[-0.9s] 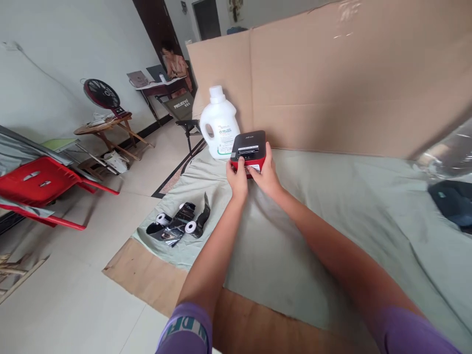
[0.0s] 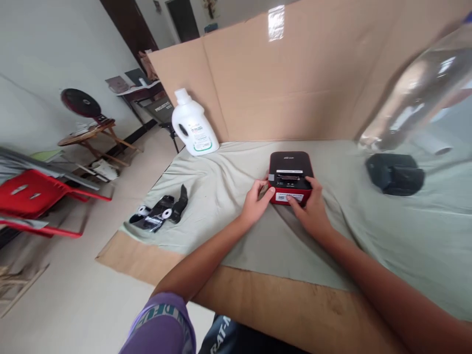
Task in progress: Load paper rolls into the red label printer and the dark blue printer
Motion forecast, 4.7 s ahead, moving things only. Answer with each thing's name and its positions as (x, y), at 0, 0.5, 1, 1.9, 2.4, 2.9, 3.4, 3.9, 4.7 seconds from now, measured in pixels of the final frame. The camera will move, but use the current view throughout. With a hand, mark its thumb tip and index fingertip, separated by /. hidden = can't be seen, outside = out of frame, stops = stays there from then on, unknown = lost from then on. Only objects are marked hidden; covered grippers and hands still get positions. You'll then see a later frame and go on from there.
black paper roll with white core: (166, 202) (166, 202) (164, 200) (165, 200) (163, 195) (164, 197) (166, 194) (169, 192) (170, 192)
left hand: (274, 189)/(270, 188) (144, 202)/(144, 200) (168, 198)/(166, 196) (168, 202)/(168, 198) (168, 200)/(160, 192) (166, 200)/(160, 190) (168, 197)/(167, 189) (169, 187)/(169, 187) (174, 187)/(166, 189)

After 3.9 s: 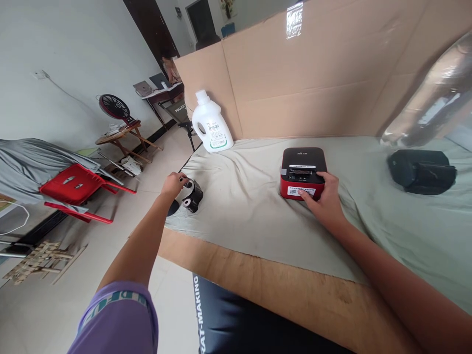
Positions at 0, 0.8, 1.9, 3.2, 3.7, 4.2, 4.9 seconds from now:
small black paper roll: hidden hidden hidden hidden (300, 163) (213, 185) (216, 194)
left hand: (189, 180)/(188, 181) (193, 180)/(186, 182) (245, 164)/(244, 160) (281, 172)/(283, 166) (281, 172)/(284, 165) (279, 172)/(284, 165) (275, 170)/(282, 166)
right hand: (300, 192)/(316, 173) (301, 192)/(316, 173) (302, 191)/(316, 173) (312, 157)/(305, 159) (298, 160)/(300, 157) (213, 189)/(206, 183) (191, 204)/(185, 205)

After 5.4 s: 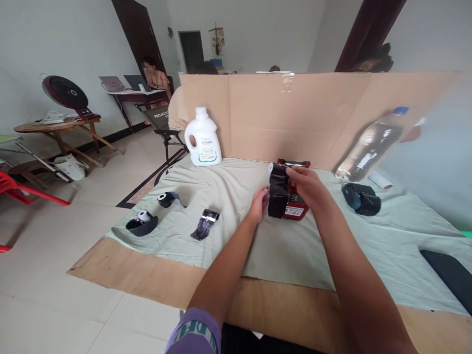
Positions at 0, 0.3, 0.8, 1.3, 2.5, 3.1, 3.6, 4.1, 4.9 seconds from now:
red label printer: (294, 198) (294, 198) (294, 198) (294, 198) (293, 196) (293, 197) (293, 197) (292, 196) (279, 188)
black paper roll with white core: (278, 175) (290, 185) (289, 193) (288, 195) hidden hidden hidden hidden hidden
right hand: (283, 170)/(284, 175) (294, 179)/(296, 181) (290, 182)/(292, 184) (291, 187)/(293, 185) (305, 188)/(300, 173) (307, 191)/(299, 177) (308, 192)/(298, 177) (307, 191)/(300, 178) (278, 203)/(288, 182)

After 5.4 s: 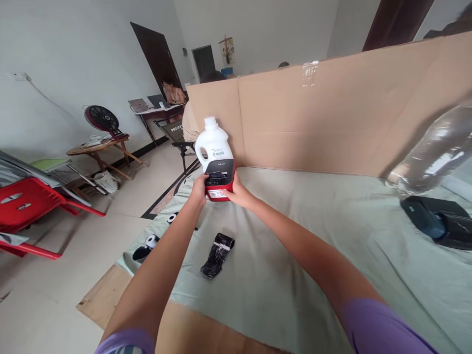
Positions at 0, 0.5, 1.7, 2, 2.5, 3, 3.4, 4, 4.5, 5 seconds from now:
dark blue printer: (438, 221) (438, 221) (438, 221) (438, 221) (438, 221) (400, 216) (317, 220) (312, 225) stops
small black paper roll: (223, 243) (223, 243) (186, 243) stops
left hand: (210, 175)/(212, 172) (209, 181)/(204, 177) (184, 235)/(184, 243) (224, 232)/(220, 224) (426, 226)/(415, 212) (396, 235)/(392, 210) (309, 239)/(313, 216) (301, 239)/(303, 218) (292, 231)/(297, 210) (292, 235)/(296, 211)

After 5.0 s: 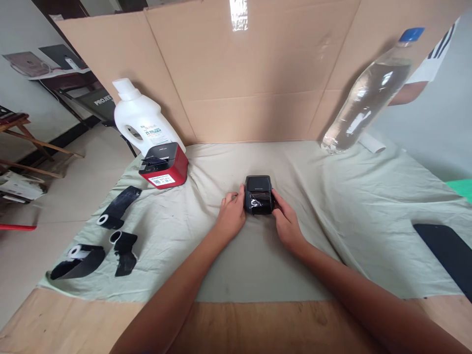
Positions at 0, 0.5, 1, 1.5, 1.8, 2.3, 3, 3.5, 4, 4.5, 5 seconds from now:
left hand: (240, 208)/(244, 185) (242, 208)/(245, 187) (240, 207)/(246, 187) (239, 202)/(248, 188) (238, 202)/(248, 188) (237, 203)/(248, 188) (240, 203)/(248, 188) (240, 203)/(246, 182) (240, 199)/(246, 177) (248, 182)/(249, 168) (259, 191)/(263, 189)

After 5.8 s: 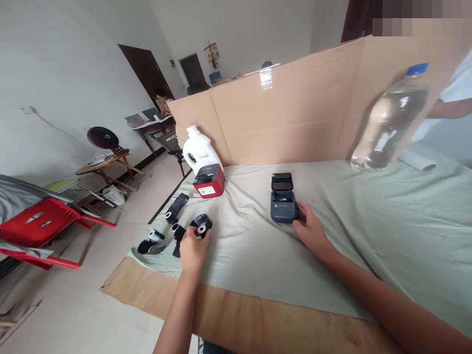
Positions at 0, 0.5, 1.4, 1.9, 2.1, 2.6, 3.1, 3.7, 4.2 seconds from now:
black paper roll with white core: (171, 216) (171, 216) (171, 216) (171, 216) (171, 216) (171, 217) (164, 212) (214, 197) (270, 187)
left hand: (207, 230)/(200, 232) (198, 220)/(187, 216) (174, 204)/(170, 203) (193, 184)/(192, 181) (201, 181)/(196, 176) (172, 209)/(168, 205) (170, 215)/(167, 213) (215, 202)/(215, 199) (270, 212)/(262, 202)
right hand: (294, 220)/(294, 201) (294, 221)/(294, 201) (213, 197)/(213, 194) (213, 192)/(218, 181) (216, 186)/(219, 177) (211, 193)/(210, 191) (211, 187)/(211, 186) (218, 195)/(210, 194) (277, 185)/(267, 177)

